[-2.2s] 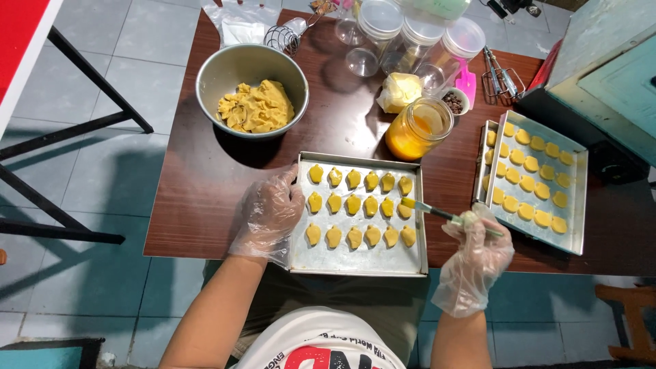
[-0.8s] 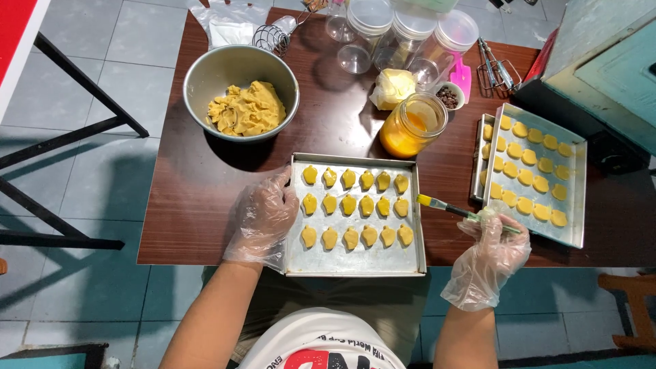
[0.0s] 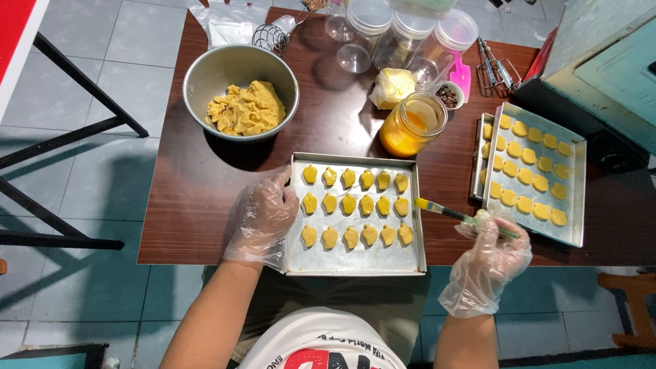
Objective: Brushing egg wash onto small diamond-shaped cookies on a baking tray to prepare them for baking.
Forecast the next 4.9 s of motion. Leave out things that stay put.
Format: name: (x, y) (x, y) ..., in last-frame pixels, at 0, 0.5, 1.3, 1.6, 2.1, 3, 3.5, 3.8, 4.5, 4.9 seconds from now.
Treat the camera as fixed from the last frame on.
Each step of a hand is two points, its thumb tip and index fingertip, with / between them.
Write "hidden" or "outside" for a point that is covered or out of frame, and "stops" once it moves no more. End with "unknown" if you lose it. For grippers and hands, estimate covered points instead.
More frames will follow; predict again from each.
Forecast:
pastry brush with green handle: (461, 217) (460, 218) (456, 224) (447, 224) (443, 215) (448, 213) (442, 209) (460, 216) (453, 227) (504, 203)
right hand: (485, 217)/(493, 222) (483, 218)/(491, 222) (481, 223)/(487, 226) (469, 221)/(477, 225) (465, 214)/(476, 216) (471, 211)/(476, 214) (462, 209)/(468, 210) (480, 217)/(488, 221) (481, 227)/(490, 229) (543, 207)/(530, 211)

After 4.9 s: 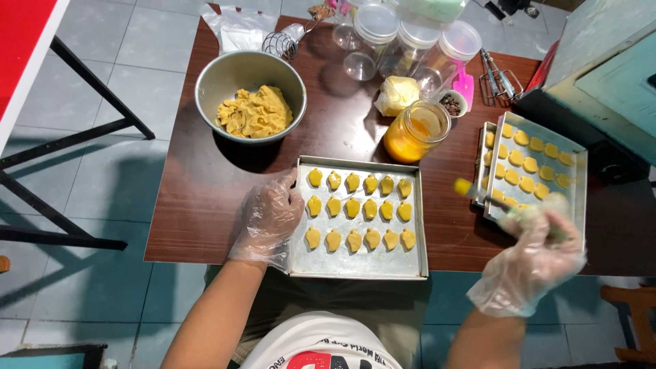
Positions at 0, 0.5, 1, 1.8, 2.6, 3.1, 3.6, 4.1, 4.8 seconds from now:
pastry brush with green handle: (506, 207) (439, 124) (453, 132) (474, 149) (365, 247) (352, 243) (363, 244) (370, 242) (372, 244)
right hand: (544, 211)/(531, 215) (452, 117)/(453, 105) (479, 124)/(480, 116) (496, 157)/(497, 150) (393, 254)/(395, 249) (374, 246)/(375, 242) (391, 252)/(393, 246) (397, 248)/(398, 246) (400, 250)/(399, 246)

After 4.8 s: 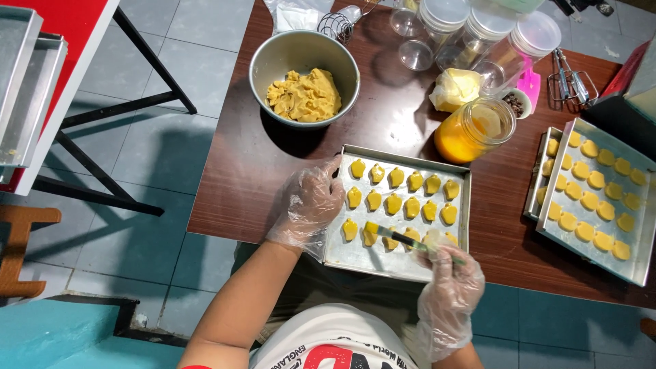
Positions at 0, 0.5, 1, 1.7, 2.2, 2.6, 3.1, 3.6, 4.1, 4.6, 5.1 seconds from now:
pastry brush with green handle: (410, 242) (393, 244) (392, 247) (407, 232) (391, 229) (400, 226) (419, 230) (404, 237) (390, 239) (512, 231) (513, 129)
right hand: (441, 252)/(439, 248) (421, 254)/(421, 249) (420, 251)/(420, 246) (435, 235)/(433, 229) (415, 227)/(411, 222) (432, 228)/(427, 224) (450, 237)/(453, 236) (428, 244)/(427, 239) (415, 244)/(412, 239) (555, 241)/(545, 242) (532, 123)/(537, 115)

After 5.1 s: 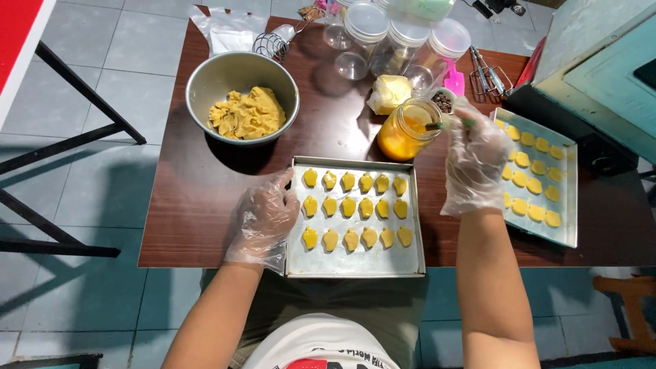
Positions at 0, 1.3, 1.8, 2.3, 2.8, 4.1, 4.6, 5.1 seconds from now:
pastry brush with green handle: (439, 126) (447, 140) (466, 151) (398, 247) (371, 245) (385, 246) (384, 248) (369, 251)
right hand: (453, 119)/(456, 111) (457, 163)/(467, 146) (486, 174)/(501, 164) (432, 247)/(425, 243) (400, 248)/(401, 245) (413, 246)/(414, 244) (413, 250)/(412, 247) (394, 255)/(395, 252)

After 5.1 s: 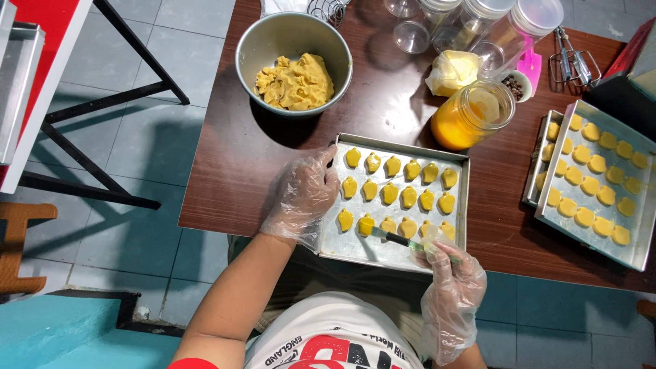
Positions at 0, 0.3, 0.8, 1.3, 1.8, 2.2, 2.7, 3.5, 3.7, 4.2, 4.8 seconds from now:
pastry brush with green handle: (407, 242) (428, 245) (419, 244) (415, 241) (418, 230) (407, 228) (411, 233) (412, 227) (441, 227) (415, 225) (465, 236)
right hand: (435, 250)/(435, 247) (463, 251)/(465, 250) (452, 253)/(453, 245) (447, 246)/(446, 237) (452, 232)/(451, 228) (437, 230)/(436, 227) (447, 237)/(444, 234) (444, 228)/(445, 228) (476, 230)/(473, 230) (446, 226)/(445, 224) (497, 232)/(497, 228)

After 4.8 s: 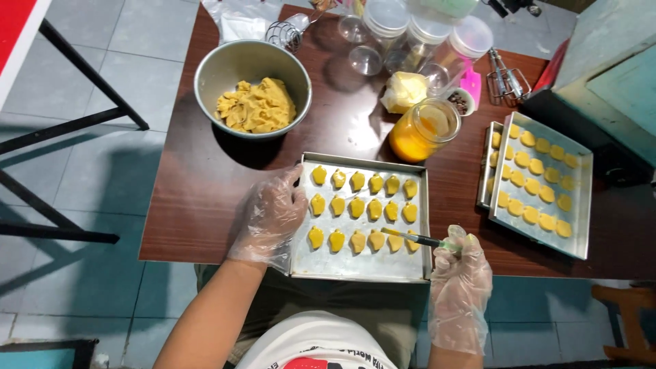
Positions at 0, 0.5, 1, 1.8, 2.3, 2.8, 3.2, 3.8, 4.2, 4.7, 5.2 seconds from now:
pastry brush with green handle: (430, 242) (424, 246) (483, 120) (485, 129) (474, 132) (470, 137) (457, 145) (498, 150) (465, 239) (403, 245) (412, 246)
right hand: (458, 235)/(458, 232) (472, 245)/(443, 244) (516, 123)/(511, 110) (532, 120)/(507, 134) (515, 127)/(507, 132) (500, 145)/(497, 138) (463, 162)/(469, 151) (541, 174)/(529, 163) (504, 242)/(496, 228) (440, 249)/(436, 247) (450, 252)/(444, 250)

